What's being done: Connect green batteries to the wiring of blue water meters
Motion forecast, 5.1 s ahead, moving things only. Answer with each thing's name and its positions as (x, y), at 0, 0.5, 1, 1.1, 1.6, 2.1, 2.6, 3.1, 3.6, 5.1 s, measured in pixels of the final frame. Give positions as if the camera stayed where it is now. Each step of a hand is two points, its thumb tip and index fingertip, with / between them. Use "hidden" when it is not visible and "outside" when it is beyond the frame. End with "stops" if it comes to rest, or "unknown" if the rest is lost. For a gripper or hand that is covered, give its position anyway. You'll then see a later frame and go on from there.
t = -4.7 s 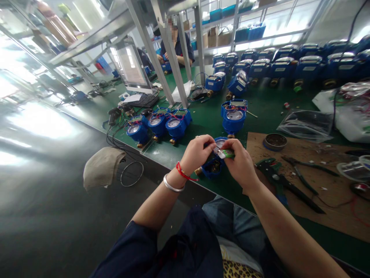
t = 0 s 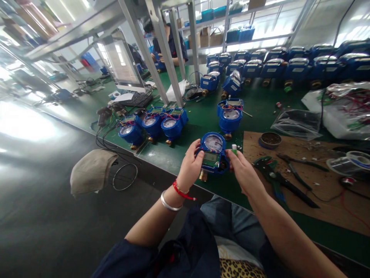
green lighter: (234, 151) (226, 148) (231, 151) (231, 151) (228, 147) (228, 148) (228, 150) (228, 149) (230, 146) (215, 139)
left hand: (203, 151)/(203, 141) (204, 144)/(206, 143) (208, 145)/(210, 146) (208, 145)/(211, 146) (204, 144)/(206, 144) (204, 144)/(206, 144) (205, 145)/(208, 145) (205, 145)/(207, 146) (204, 144)/(206, 146) (201, 144)/(203, 146)
right hand: (229, 152)/(225, 154) (223, 148)/(223, 152) (227, 136)/(225, 154) (224, 136)/(228, 154) (222, 136)/(221, 151) (223, 136)/(222, 151) (219, 143)/(226, 154) (221, 144)/(226, 154) (220, 137)/(226, 150) (206, 143)/(208, 140)

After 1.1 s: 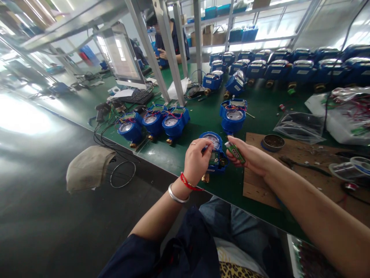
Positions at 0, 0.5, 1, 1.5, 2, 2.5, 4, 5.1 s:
green lighter: (235, 153) (232, 149) (232, 150) (231, 152) (232, 151) (234, 148) (218, 141) (227, 143)
left hand: (212, 146)/(214, 147) (207, 145)/(209, 145) (207, 145)/(209, 145) (208, 146)/(211, 147) (208, 146)/(210, 148) (208, 145)/(209, 147) (204, 144)/(206, 147) (204, 144)/(206, 144)
right hand: (228, 138)/(232, 156) (227, 137)/(224, 153) (227, 137)/(226, 153) (222, 144)/(229, 156) (224, 145)/(230, 156) (223, 138)/(229, 151) (209, 143)/(211, 141) (217, 130)/(223, 146)

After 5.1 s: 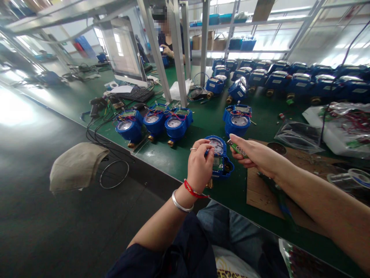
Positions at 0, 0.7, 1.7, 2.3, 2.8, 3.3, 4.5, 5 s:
green lighter: (238, 149) (232, 152) (234, 147) (230, 141) (235, 135) (225, 145) (230, 148) (231, 153)
right hand: (228, 136)/(233, 152) (227, 146)/(230, 157) (227, 136)/(230, 152) (217, 148)/(218, 149) (222, 146)/(219, 131) (217, 148)/(217, 144) (223, 148)/(225, 151) (226, 152)/(222, 152)

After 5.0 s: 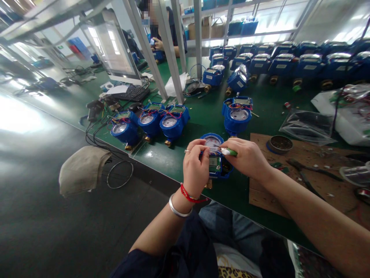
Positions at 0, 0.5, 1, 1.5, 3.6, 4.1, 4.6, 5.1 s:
green lighter: (229, 152) (251, 154) (251, 153) (251, 152) (255, 149) stops
blue water meter: (215, 158) (215, 158) (219, 158) (230, 162) (211, 113) stops
blue water meter: (174, 122) (174, 122) (174, 122) (174, 122) hidden (181, 141) stops
left hand: (208, 150)/(210, 152) (209, 149)/(207, 144) (205, 163)/(207, 159) (219, 165)/(218, 158) unknown
right hand: (223, 152)/(220, 152) (242, 153)/(239, 141) (247, 151)/(240, 150) stops

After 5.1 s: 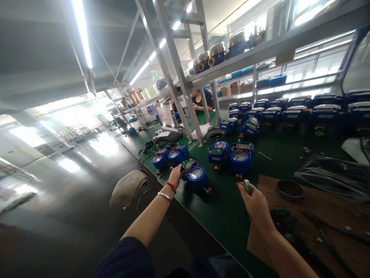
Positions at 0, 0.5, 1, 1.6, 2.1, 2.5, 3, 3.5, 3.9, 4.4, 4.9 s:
green lighter: (247, 187) (248, 187) (248, 188) (234, 188) (209, 194) stops
blue water meter: (195, 175) (200, 178) (202, 182) stops
left hand: (184, 164)/(184, 163) (185, 174)/(188, 175) (189, 185)/(191, 186) (189, 184)/(189, 175) (194, 178)/(196, 181) (192, 179)/(194, 181) stops
right hand: (240, 185)/(238, 186) (241, 186)/(239, 186) (240, 186)/(238, 186) (231, 186)/(228, 187) (209, 178)/(205, 197) (206, 182)/(207, 193) (207, 183)/(206, 192) (207, 182)/(205, 191) (207, 182)/(205, 191) (206, 182)/(203, 190) (205, 181)/(202, 190)

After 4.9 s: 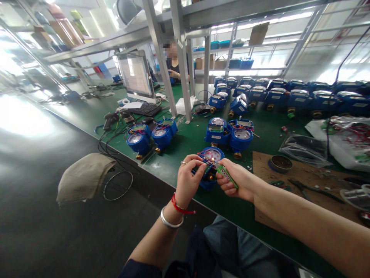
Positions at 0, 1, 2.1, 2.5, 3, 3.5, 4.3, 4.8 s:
green lighter: (228, 177) (230, 177) (228, 161) (225, 160) (226, 164) (218, 163) (243, 164) (247, 172)
left hand: (205, 165)/(207, 168) (205, 165)/(207, 168) (206, 164)/(207, 167) (213, 160)/(213, 160) (208, 157)/(208, 161) (207, 157)/(207, 160) (210, 160)/(210, 152) (215, 162)/(216, 164)
right hand: (218, 164)/(221, 176) (220, 164)/(223, 175) (217, 164)/(220, 162) (217, 163)/(218, 165) (219, 164)/(218, 167) (215, 162)/(214, 164) (238, 164)/(237, 150) (242, 171)/(237, 160)

